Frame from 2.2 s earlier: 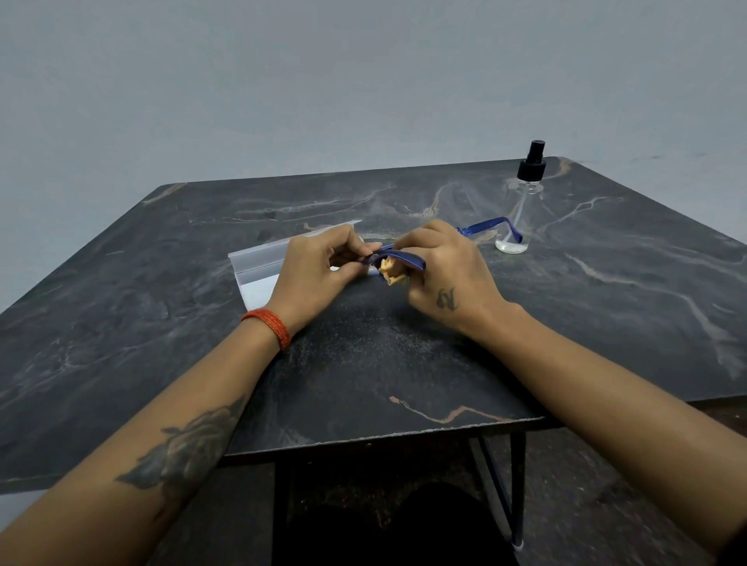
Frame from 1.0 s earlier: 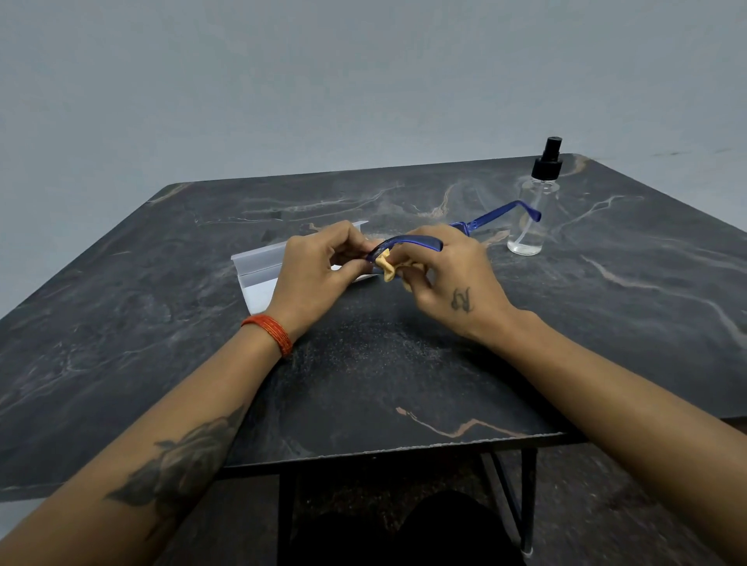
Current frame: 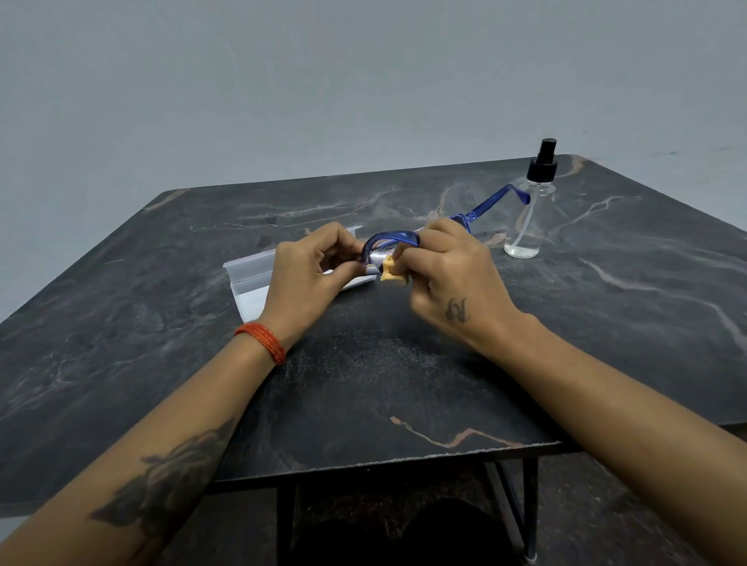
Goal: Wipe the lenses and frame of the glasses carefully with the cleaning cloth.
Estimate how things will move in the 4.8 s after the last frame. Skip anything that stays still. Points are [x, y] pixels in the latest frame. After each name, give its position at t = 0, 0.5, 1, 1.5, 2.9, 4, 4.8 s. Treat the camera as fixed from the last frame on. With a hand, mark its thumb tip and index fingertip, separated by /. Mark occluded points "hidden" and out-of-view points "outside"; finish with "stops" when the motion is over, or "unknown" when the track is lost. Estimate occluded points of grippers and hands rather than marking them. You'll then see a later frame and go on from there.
yellow cleaning cloth: [391, 271] [385, 270] [380, 261] [393, 258] [387, 252] [383, 268] [392, 265]
right hand: [418, 262]/[402, 268] [413, 270]/[394, 271] [412, 265]/[389, 253] [421, 265]/[404, 261] [403, 247]/[398, 249] [404, 267]/[390, 269] [413, 262]/[397, 266]

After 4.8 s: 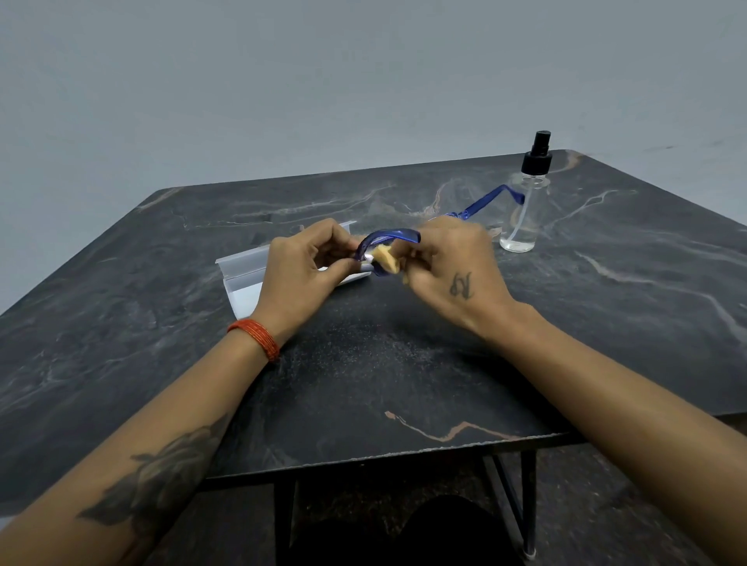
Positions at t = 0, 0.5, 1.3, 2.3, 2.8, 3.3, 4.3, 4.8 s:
yellow cleaning cloth: [386, 259] [413, 248] [393, 248] [393, 257] [383, 262] [380, 257] [390, 257] [384, 265]
right hand: [407, 256]/[391, 259] [416, 232]/[395, 214] [404, 247]/[391, 234] [406, 257]/[393, 260] [406, 272]/[390, 272] [405, 269]/[381, 254] [406, 253]/[397, 260] [406, 267]/[393, 268]

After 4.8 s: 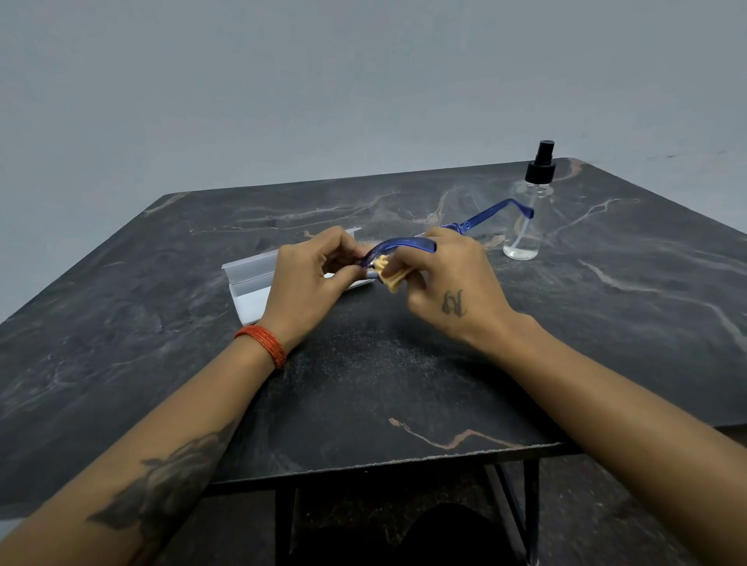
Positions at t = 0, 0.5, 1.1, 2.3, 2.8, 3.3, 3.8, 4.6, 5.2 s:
blue sunglasses: [420, 244] [416, 229] [418, 230] [409, 235] [412, 224] [419, 232] [416, 230] [419, 235] [413, 224]
yellow cleaning cloth: [389, 272] [383, 264] [386, 261] [411, 219] [401, 244] [387, 258] [389, 260] [392, 259] [399, 258]
right hand: [410, 274]/[397, 274] [405, 270]/[380, 257] [411, 269]/[390, 253] [430, 222]/[414, 212] [400, 227]/[419, 225] [399, 264]/[403, 252] [410, 261]/[397, 256] [386, 258]/[392, 248] [397, 252]/[396, 244]

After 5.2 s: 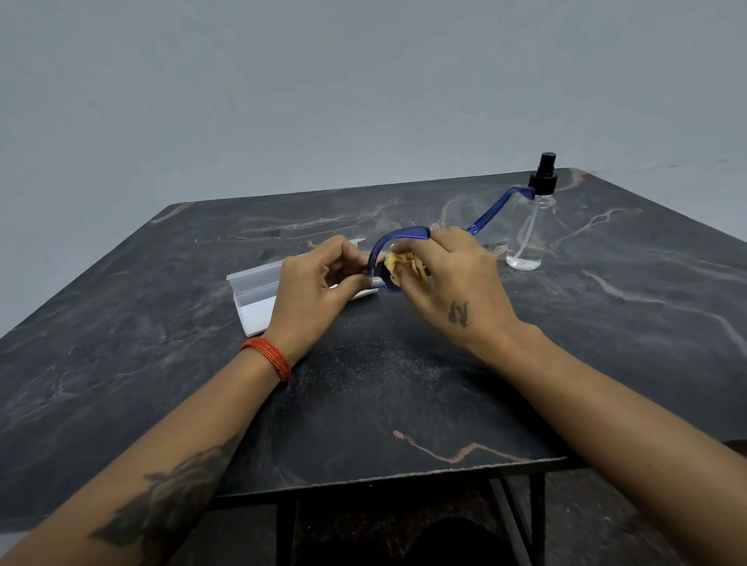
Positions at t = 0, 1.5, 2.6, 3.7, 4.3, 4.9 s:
blue sunglasses: [418, 233] [425, 242] [416, 251] [420, 235] [419, 240] [416, 228]
yellow cleaning cloth: [404, 267] [403, 272] [423, 244] [416, 254] [389, 269] [390, 266]
right hand: [402, 261]/[401, 253] [404, 261]/[408, 253] [429, 228]/[436, 188] [416, 232]/[401, 235] [410, 277]/[391, 271] [401, 278]/[393, 266]

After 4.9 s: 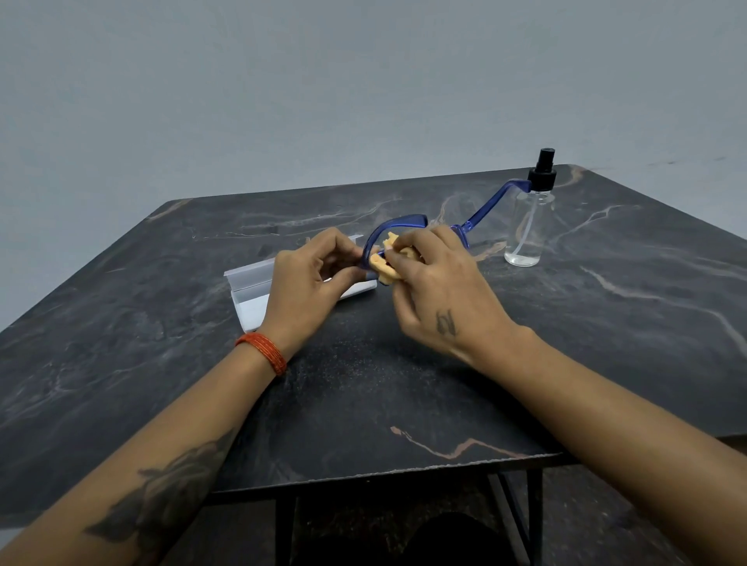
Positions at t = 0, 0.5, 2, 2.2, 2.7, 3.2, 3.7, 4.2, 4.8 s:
blue sunglasses: [414, 223] [414, 239] [412, 236] [409, 240] [404, 236] [409, 231] [417, 243] [419, 230] [419, 233]
yellow cleaning cloth: [388, 261] [399, 267] [386, 278] [395, 279] [419, 253] [419, 253] [408, 255] [388, 256] [387, 269]
right hand: [399, 274]/[391, 262] [418, 273]/[403, 275] [410, 278]/[386, 236] [406, 276]/[390, 242] [433, 252]/[420, 223] [430, 239]/[406, 230] [418, 249]/[408, 219] [397, 258]/[392, 249] [397, 278]/[381, 272]

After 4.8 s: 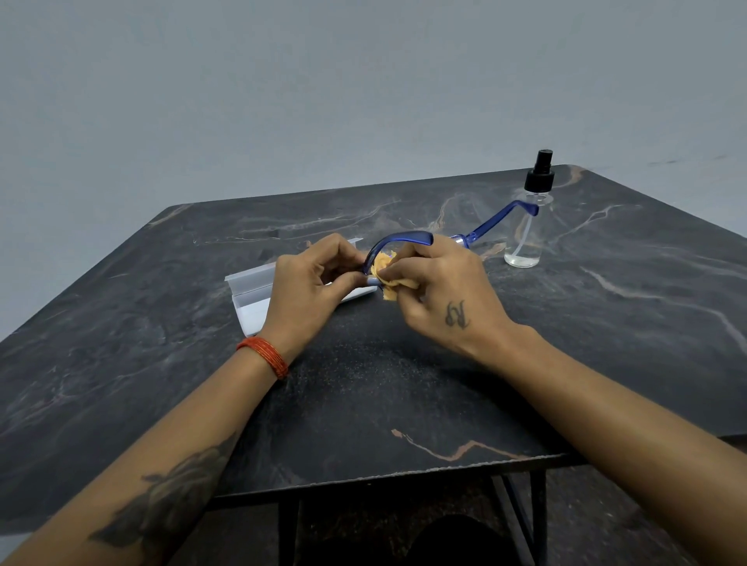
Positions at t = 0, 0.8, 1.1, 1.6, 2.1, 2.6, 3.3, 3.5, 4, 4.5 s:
blue sunglasses: [419, 238] [415, 247] [417, 244] [420, 238] [419, 249] [412, 248] [418, 234] [415, 234] [420, 232] [435, 194]
yellow cleaning cloth: [388, 274] [412, 263] [390, 248] [395, 250] [403, 268] [413, 244] [387, 265] [395, 264] [388, 263] [405, 213]
left hand: [367, 275]/[363, 264] [368, 272]/[365, 261] [371, 273]/[364, 264] [369, 275]/[364, 266] [368, 271]/[367, 260] [365, 271]/[362, 262] [367, 268]/[364, 257] [360, 265]/[359, 256] [369, 264]/[358, 253] [364, 235]/[356, 232]
right hand: [398, 282]/[382, 276] [436, 260]/[428, 267] [407, 253]/[400, 250] [419, 244]/[403, 267] [418, 279]/[414, 283] [426, 250]/[413, 250] [404, 275]/[386, 279] [418, 267]/[405, 276] [413, 266]/[398, 276] [438, 223]/[417, 219]

